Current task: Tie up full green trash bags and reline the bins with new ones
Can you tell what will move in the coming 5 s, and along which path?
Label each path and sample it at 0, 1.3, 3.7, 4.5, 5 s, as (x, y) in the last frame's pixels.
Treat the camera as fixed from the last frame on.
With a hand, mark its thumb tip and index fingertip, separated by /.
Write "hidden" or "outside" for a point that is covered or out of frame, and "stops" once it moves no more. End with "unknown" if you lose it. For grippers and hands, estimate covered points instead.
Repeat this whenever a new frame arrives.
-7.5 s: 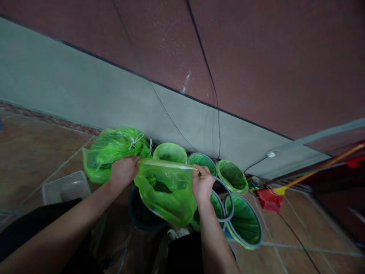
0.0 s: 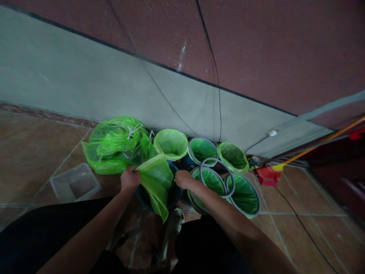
empty green trash bag: (156, 183) (163, 187) (153, 189) (145, 188) (150, 191)
left hand: (137, 172)/(139, 171) (137, 172)/(138, 173) (145, 180)/(140, 171) (162, 189)/(163, 190) (171, 169)/(171, 168)

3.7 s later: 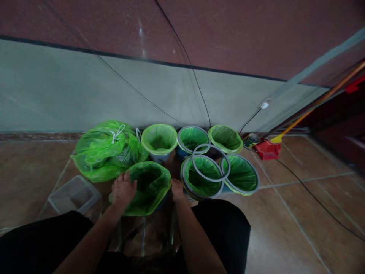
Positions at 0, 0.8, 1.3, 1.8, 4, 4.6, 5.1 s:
empty green trash bag: (145, 188) (139, 188) (142, 190) (143, 192) (138, 197) (139, 190) (137, 191)
left hand: (135, 181)/(129, 173) (157, 186)/(159, 186) (160, 165)/(161, 164) (153, 167)/(155, 166) unknown
right hand: (170, 179)/(168, 182) (170, 186)/(168, 183) (170, 173)/(169, 170) (167, 181)/(165, 178) (153, 169)/(152, 168) (163, 174)/(166, 169) (157, 169)/(155, 167)

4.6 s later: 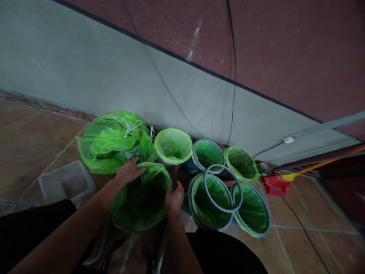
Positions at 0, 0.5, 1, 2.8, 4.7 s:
left hand: (143, 169)/(138, 158) (129, 165)/(131, 163) (156, 174)/(158, 171) (141, 166)/(141, 156) (136, 168)/(131, 158)
right hand: (172, 187)/(175, 181) (165, 178)/(163, 174) (164, 179)/(169, 171) (171, 195)/(180, 189) (172, 185)/(171, 186)

